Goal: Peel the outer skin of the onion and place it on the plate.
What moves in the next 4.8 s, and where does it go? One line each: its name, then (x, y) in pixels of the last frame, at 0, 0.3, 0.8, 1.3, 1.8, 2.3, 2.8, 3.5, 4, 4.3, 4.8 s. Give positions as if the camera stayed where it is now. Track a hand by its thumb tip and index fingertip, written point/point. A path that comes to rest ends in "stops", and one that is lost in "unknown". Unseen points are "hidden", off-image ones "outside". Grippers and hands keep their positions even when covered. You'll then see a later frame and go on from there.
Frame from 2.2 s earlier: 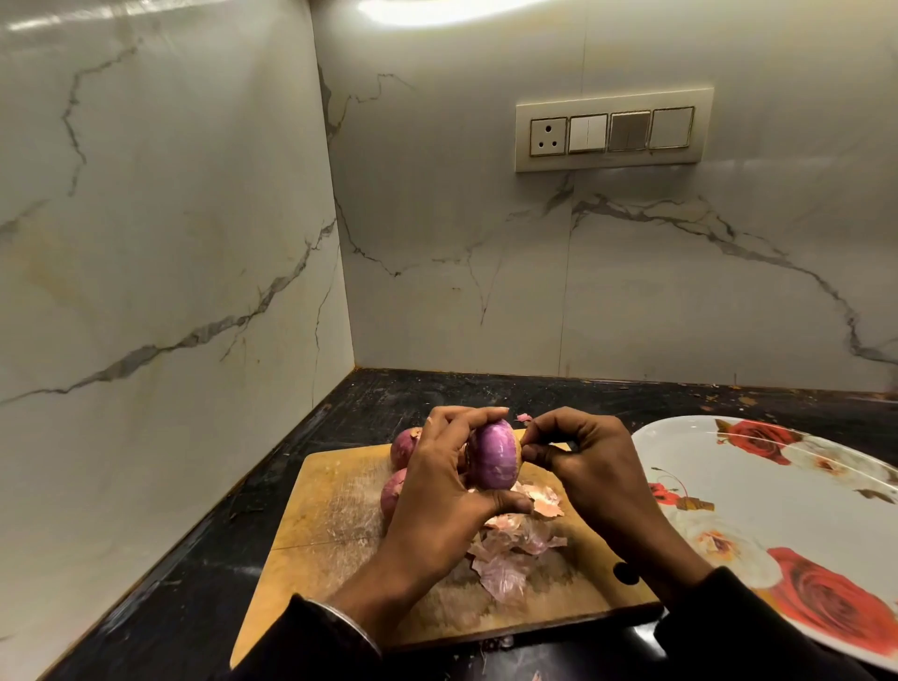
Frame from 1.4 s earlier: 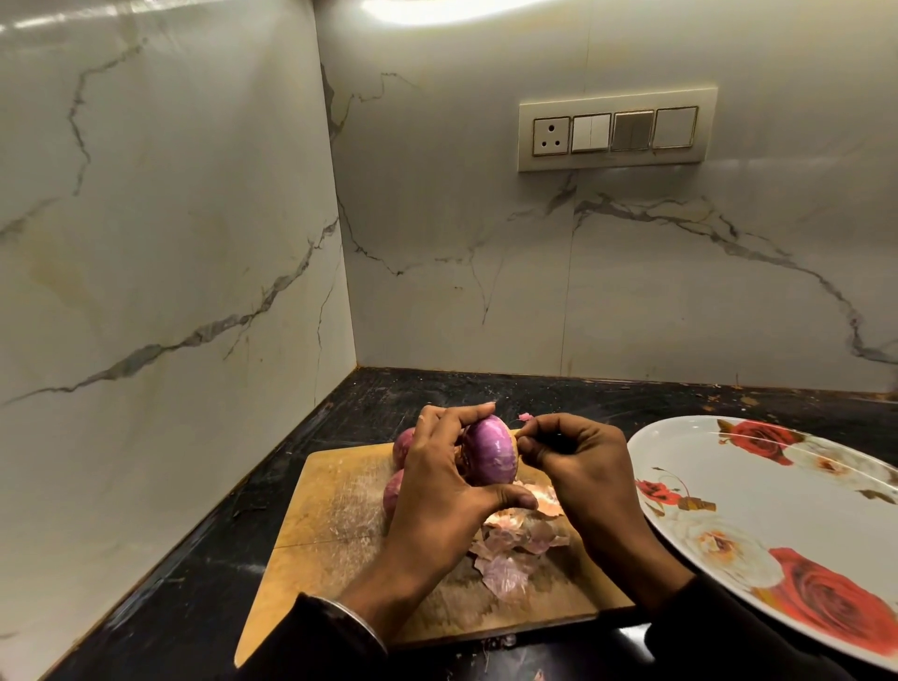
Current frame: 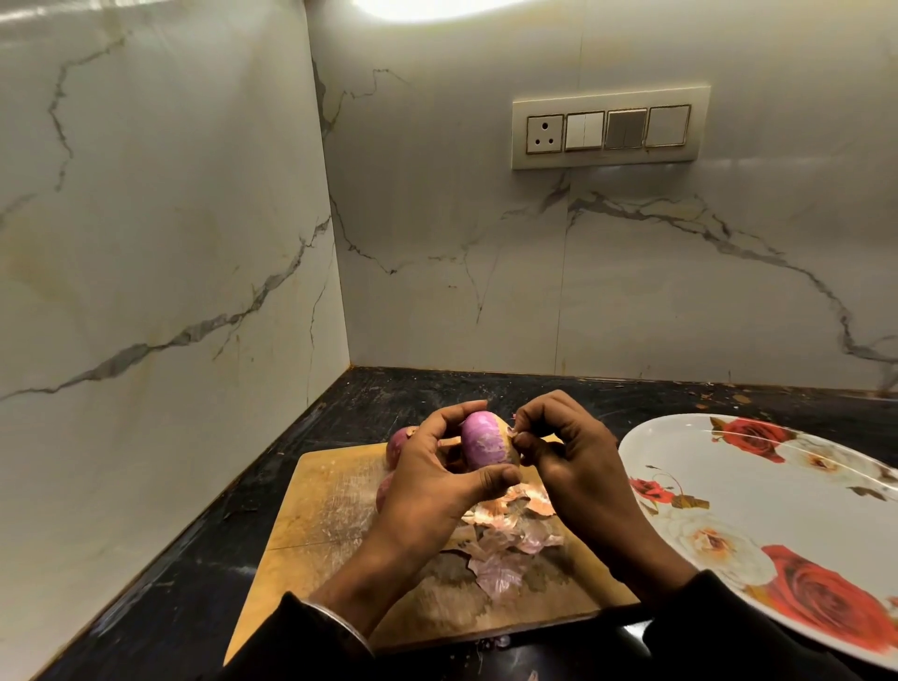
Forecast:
left hand: (523, 485)/(493, 409) (505, 462)/(487, 412) (501, 461)/(490, 417) (479, 425)/(495, 422) (497, 448)/(495, 405) (477, 428)/(500, 417) (483, 430)/(504, 416) (508, 449)/(500, 409) (486, 423)/(502, 415) (485, 423)/(505, 421) (476, 414)/(528, 459)
right hand: (520, 441)/(514, 438) (509, 439)/(505, 424) (517, 440)/(513, 435) (510, 440)/(509, 427) (523, 433)/(516, 432) (515, 434)/(514, 422) (516, 432)/(512, 430) (513, 436)/(507, 414) (513, 434)/(507, 417) (515, 438)/(511, 423) (518, 428)/(510, 427)

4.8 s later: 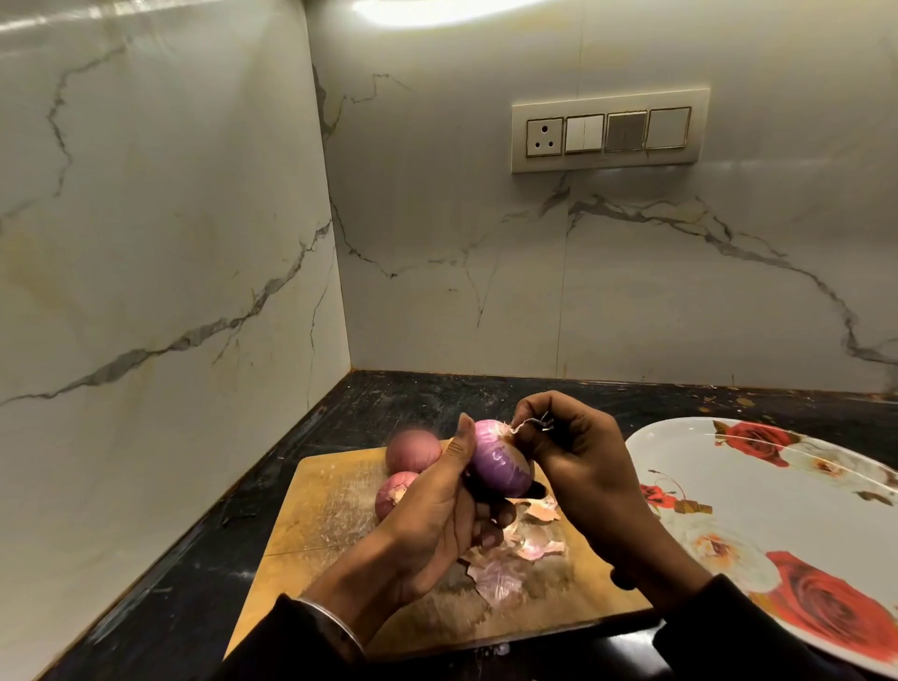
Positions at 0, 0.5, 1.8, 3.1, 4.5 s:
partly peeled purple onion: (500, 458) (499, 455) (500, 454) (499, 453) (486, 445)
left hand: (475, 419)/(528, 464) (513, 459)/(500, 421) (482, 424)/(526, 454) (503, 452)/(503, 428) (482, 430)/(497, 436)

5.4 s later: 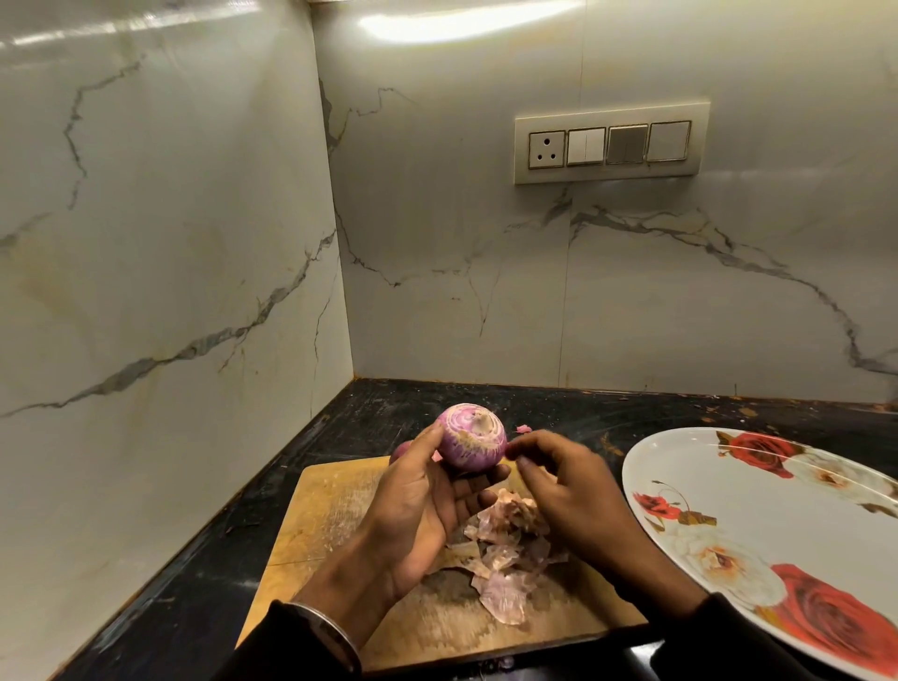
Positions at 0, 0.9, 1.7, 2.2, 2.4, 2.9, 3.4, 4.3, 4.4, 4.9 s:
partly peeled purple onion: (471, 437) (485, 446) (485, 448) (486, 454) (489, 454) (488, 454) (485, 446) (491, 441) (484, 440) (483, 450)
left hand: (445, 420)/(484, 425) (487, 442)/(480, 424) (480, 432)/(488, 425) (467, 422)/(492, 445) (464, 421)/(492, 449) (472, 424)/(514, 462) (475, 428)/(491, 426) (469, 430)/(482, 411) (473, 432)/(480, 410) (493, 457)/(478, 414)
right hand: (515, 456)/(502, 441) (503, 455)/(505, 442) (500, 459)/(504, 447) (499, 460)/(500, 451) (501, 464)/(501, 456) (501, 460)/(500, 452) (511, 447)/(507, 434) (528, 422)/(530, 413) (504, 440)/(518, 422) (524, 444)/(523, 437)

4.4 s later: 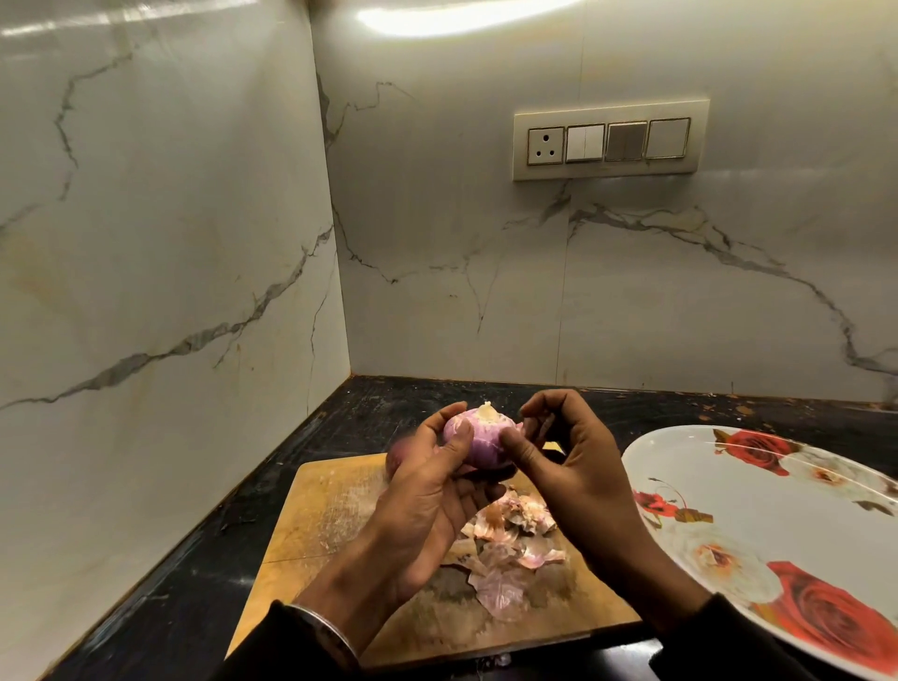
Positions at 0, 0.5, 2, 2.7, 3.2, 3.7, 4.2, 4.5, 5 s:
partly peeled purple onion: (481, 437) (480, 447) (482, 449) (477, 449) (487, 454) stops
left hand: (471, 428)/(477, 407) (490, 454)/(476, 411) (479, 440)/(480, 410) (482, 446)/(482, 411) (493, 450)/(489, 415) (496, 454)/(488, 414) (499, 459)/(493, 416) (499, 464)/(492, 416) (500, 467)/(494, 417)
right hand: (502, 437)/(516, 419) (522, 441)/(520, 434) (517, 439)/(506, 413) (517, 439)/(506, 426) (522, 440)/(525, 440) (521, 441)/(517, 440) (524, 431)/(529, 436) (521, 431)/(516, 434) (519, 432)/(515, 432)

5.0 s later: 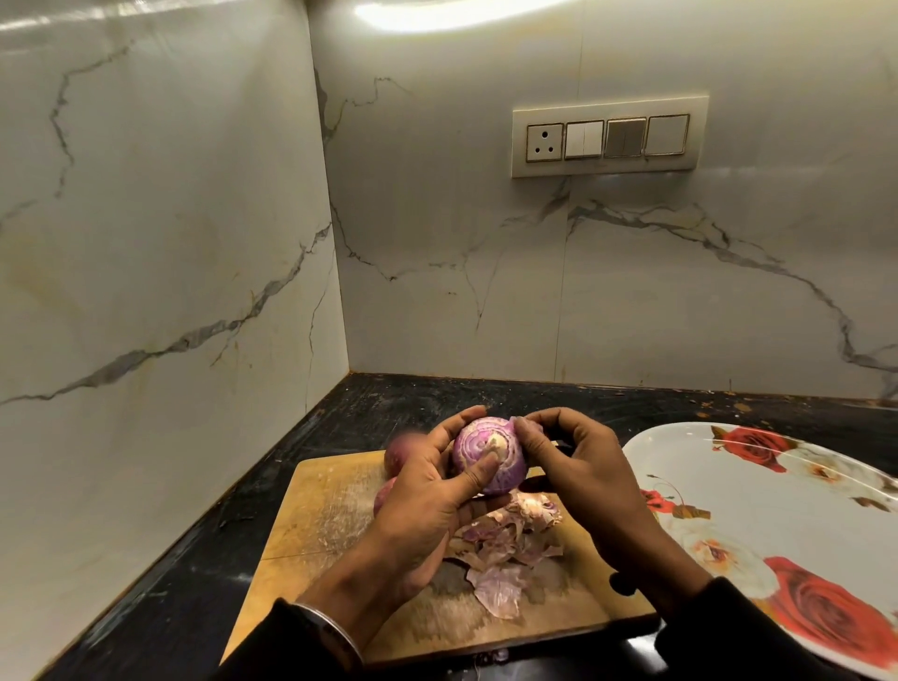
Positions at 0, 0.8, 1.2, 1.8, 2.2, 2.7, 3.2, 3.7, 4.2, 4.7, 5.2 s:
partly peeled purple onion: (490, 454) (497, 454) (489, 448) (487, 452) (491, 453) (491, 445) (491, 441) (488, 431) (487, 441) stops
left hand: (498, 464)/(492, 414) (499, 464)/(495, 414) (488, 449)/(482, 406) (490, 454)/(485, 410) (495, 458)/(489, 413) (498, 452)/(485, 407) (486, 444)/(482, 405) (466, 429)/(477, 403) (467, 434)/(475, 413) (480, 444)/(480, 413) (482, 448)/(479, 409)
right hand: (517, 429)/(513, 429) (530, 424)/(520, 432) (534, 445)/(513, 428) (520, 429)/(501, 420) (523, 431)/(509, 422) (530, 422)/(514, 415) (534, 437)/(517, 437) (512, 463)/(486, 454) (514, 428)/(509, 400) stops

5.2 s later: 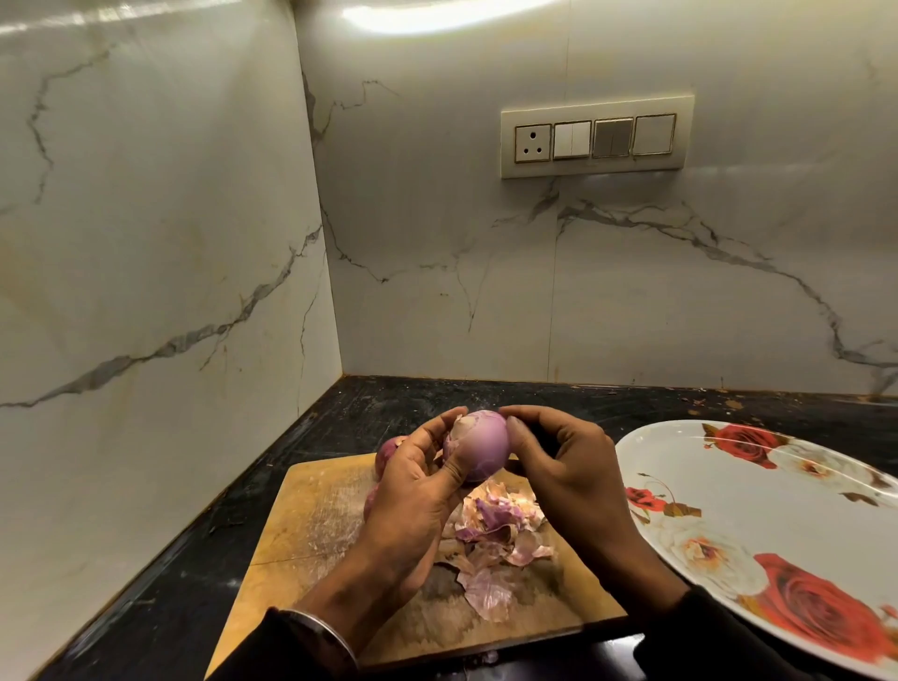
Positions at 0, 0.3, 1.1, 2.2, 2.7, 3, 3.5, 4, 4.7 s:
partly peeled purple onion: (477, 445) (479, 455) (486, 461) (484, 459) (489, 461) (482, 452) (485, 455) (483, 447) (488, 445)
left hand: (470, 449)/(468, 410) (482, 462)/(476, 418) (491, 468)/(486, 421) (489, 468)/(485, 420) (493, 475)/(489, 425) (486, 464)/(479, 418) (485, 463)/(480, 421) (495, 461)/(476, 417) (468, 438)/(480, 415)
right hand: (506, 426)/(500, 407) (510, 434)/(503, 417) (512, 439)/(504, 428) (506, 429)/(494, 440) (517, 429)/(505, 429) (514, 424)/(495, 424) (515, 429)/(499, 428) (515, 429)/(504, 427) (524, 419)/(520, 426)

